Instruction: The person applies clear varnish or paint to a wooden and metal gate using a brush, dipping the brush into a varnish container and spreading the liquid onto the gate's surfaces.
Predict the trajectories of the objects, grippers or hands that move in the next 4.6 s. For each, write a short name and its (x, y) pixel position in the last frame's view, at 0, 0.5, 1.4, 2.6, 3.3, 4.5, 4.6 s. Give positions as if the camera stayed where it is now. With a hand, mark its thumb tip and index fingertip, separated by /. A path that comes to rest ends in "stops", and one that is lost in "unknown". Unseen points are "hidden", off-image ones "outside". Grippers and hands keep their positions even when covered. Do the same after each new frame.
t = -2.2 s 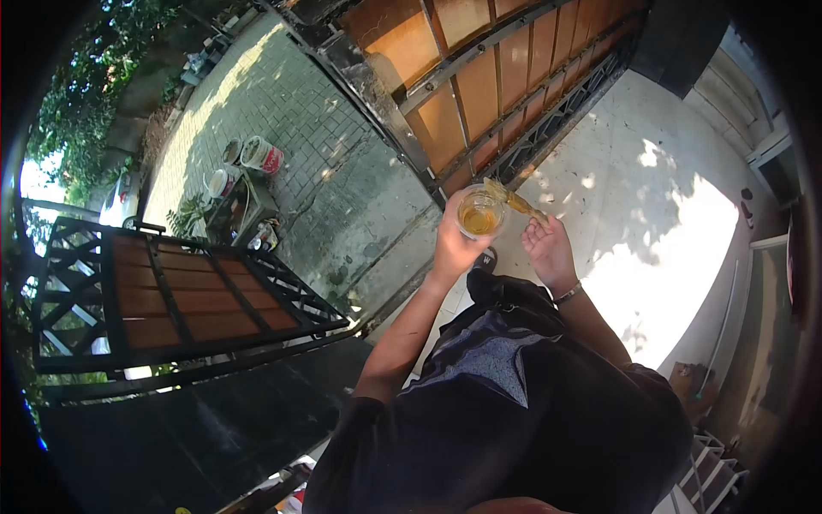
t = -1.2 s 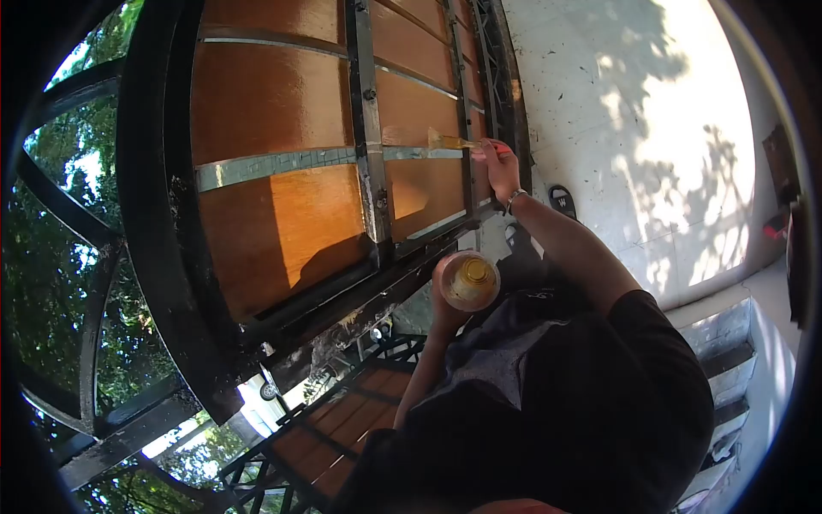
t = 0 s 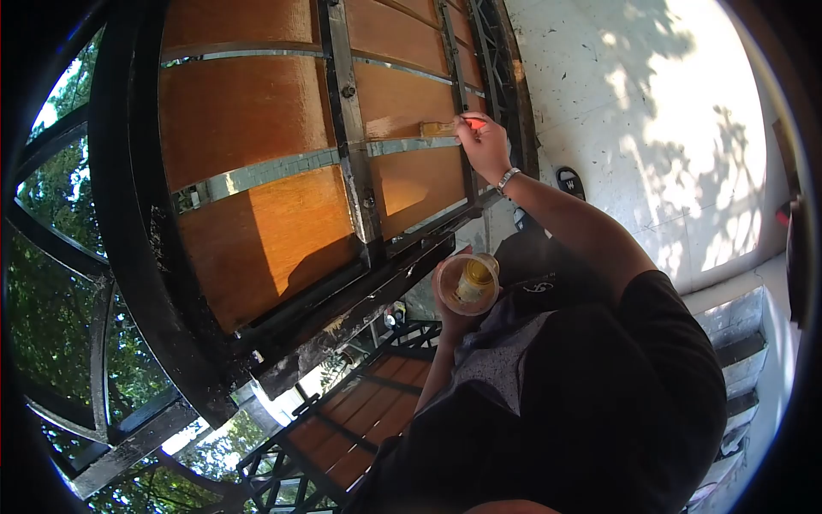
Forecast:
paintbrush with red-tipped handle: (447, 128) (438, 128) (456, 113) (474, 118) (418, 95) (423, 127) (421, 127)
right hand: (457, 123)/(457, 124) (460, 120)/(456, 122) (481, 103)/(473, 106) (489, 110)/(490, 111) (445, 83)/(433, 89) (451, 109)/(440, 115) (451, 110)/(440, 116)

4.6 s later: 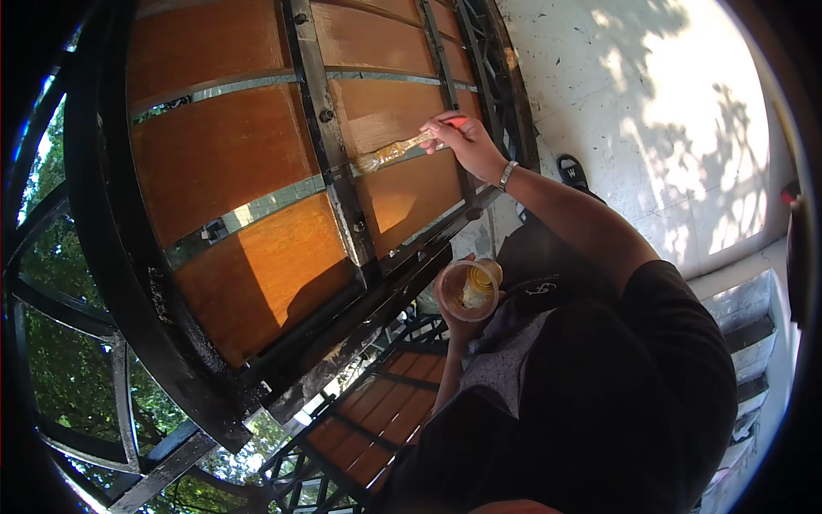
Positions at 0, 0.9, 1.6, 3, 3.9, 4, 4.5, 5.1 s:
clear plastic varnish cup: (470, 289) (472, 286) (481, 276) (486, 246) (494, 366) (498, 365) (493, 342) (463, 257)
paintbrush with red-tipped handle: (405, 145) (394, 99) (420, 113) (512, 176) (498, 398) (512, 385) (527, 306) (426, 104)
left hand: (505, 297)/(455, 263) (506, 292)/(461, 259) (514, 293)/(466, 253) (512, 250)/(459, 225) (518, 369)/(469, 361) (518, 367)/(472, 362) (520, 345)/(474, 333) (490, 260)/(443, 239)
right hand: (434, 126)/(424, 131) (424, 82)/(412, 90) (445, 104)/(437, 107) (539, 168)/(532, 161) (524, 402)/(514, 406) (535, 388)/(524, 393) (563, 298)/(552, 301) (467, 95)/(458, 100)

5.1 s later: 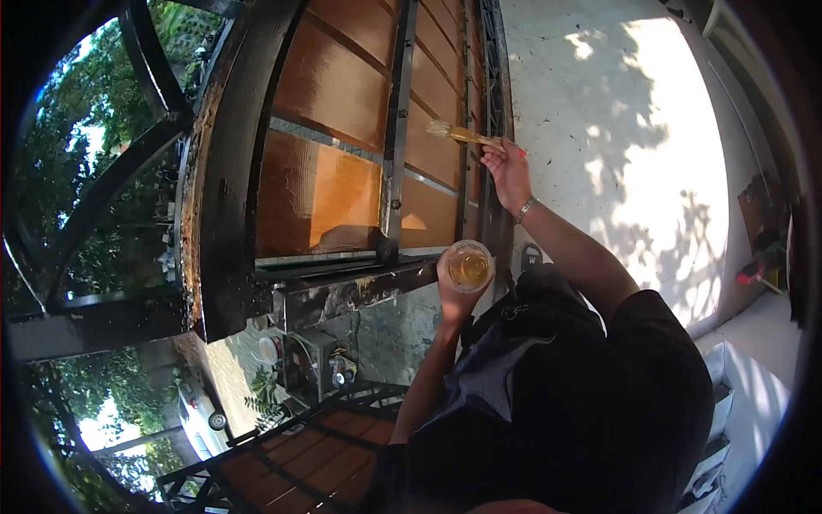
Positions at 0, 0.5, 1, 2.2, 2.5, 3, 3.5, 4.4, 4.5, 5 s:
clear plastic varnish cup: (469, 267) (486, 260) (487, 249) (494, 254) (495, 253) (498, 249) (499, 254) (502, 252) (503, 253) (508, 251)
paintbrush with red-tipped handle: (473, 137) (474, 144) (448, 121) (484, 138) (467, 113) (484, 142) (481, 182) (495, 145) (484, 143) (477, 162)
left hand: (492, 274)/(456, 247) (505, 278)/(485, 242) (505, 255)/(482, 230) (520, 261)/(484, 234) (521, 261)/(487, 234) (523, 259)/(491, 229) (524, 264)/(486, 234) (527, 262)/(491, 236) (528, 263)/(492, 235) (534, 260)/(499, 231)
right hand: (505, 139)/(496, 142) (492, 141)/(488, 146) (476, 118)/(468, 121) (493, 135)/(493, 138) (487, 109)/(480, 113) (494, 140)/(493, 140) (489, 186)/(485, 181) (501, 145)/(501, 144) (488, 142)/(490, 141) (489, 160)/(484, 162)

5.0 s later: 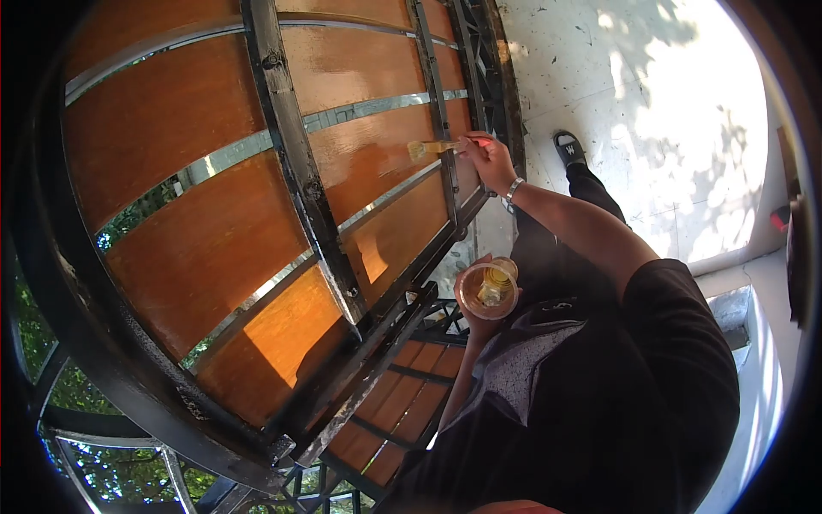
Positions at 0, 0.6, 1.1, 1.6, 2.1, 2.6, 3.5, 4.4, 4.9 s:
clear plastic varnish cup: (491, 289) (503, 312) (532, 362) (604, 403) (601, 423) (603, 417) (734, 378) hidden hidden
paintbrush with red-tipped handle: (448, 146) (416, 133) (431, 153) (544, 227) (619, 239) (607, 486) hidden hidden hidden
left hand: (521, 294)/(479, 264) (537, 308)/(491, 290) (559, 346)/(508, 357) (618, 391)/(585, 409) (615, 416)/(584, 426) (621, 411)/(584, 421) (745, 375)/(727, 375) unknown
right hand: (464, 142)/(458, 141) (432, 121)/(428, 123) (427, 146)/(428, 147) (560, 215)/(557, 212) (630, 225)/(627, 223) (622, 485)/(610, 492) unknown

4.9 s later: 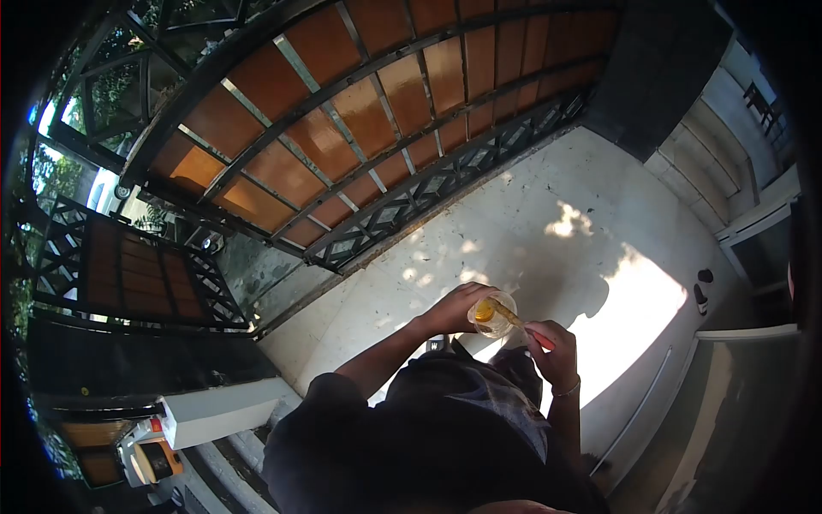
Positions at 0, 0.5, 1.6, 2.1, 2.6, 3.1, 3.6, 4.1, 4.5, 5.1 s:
clear plastic varnish cup: (492, 314) (636, 243) (696, 196) (713, 281) (698, 377) (704, 377) (698, 380) (687, 401) stops
paintbrush with red-tipped handle: (519, 323) (663, 241) (717, 180) (737, 260) (727, 372) (732, 384) (726, 382) (713, 404) stops
left hand: (487, 331)/(500, 292) (638, 259)/(636, 226) (702, 208)/(690, 181) (716, 286)/(710, 269) (701, 379)/(696, 373) (707, 380)/(702, 373) (701, 384)/(694, 375) (693, 401)/(682, 399) stops
right hand: (526, 335)/(528, 324) (673, 251)/(672, 241) (722, 179)/(720, 176) (740, 257)/(738, 253) (732, 368)/(730, 366) (736, 381)/(735, 378) (730, 381)/(729, 377) (718, 400)/(717, 398) stops

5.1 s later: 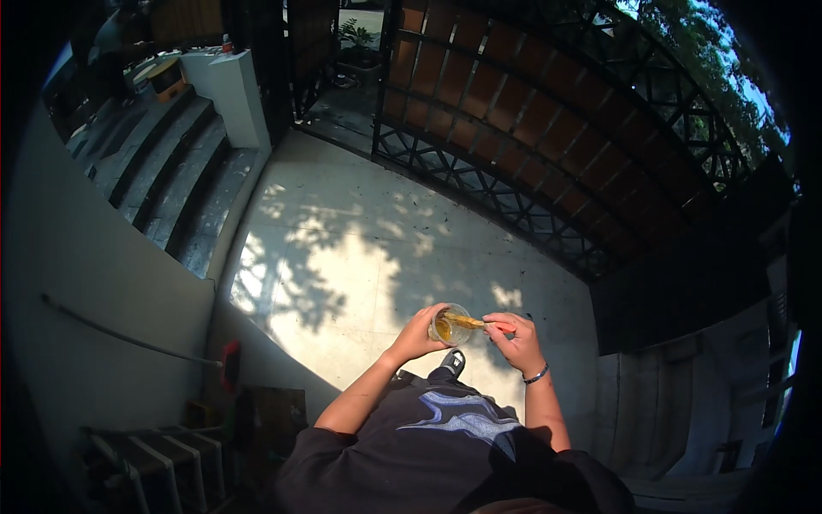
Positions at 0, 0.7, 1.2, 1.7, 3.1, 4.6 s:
clear plastic varnish cup: (451, 325) (462, 324) (459, 322) (461, 324) (452, 304) (367, 115)
paintbrush with red-tipped handle: (480, 324) (493, 320) (491, 316) (495, 319) (470, 307) (382, 101)
left hand: (454, 345)/(448, 305) (465, 343)/(463, 304) (464, 343)/(460, 304) (464, 344)/(462, 305) (454, 323)/(450, 284) (374, 122)/(365, 107)
right hand: (488, 330)/(488, 319) (505, 327)/(506, 316) (500, 321)/(500, 312) (506, 323)/(506, 313) (480, 312)/(481, 305) (387, 104)/(387, 101)

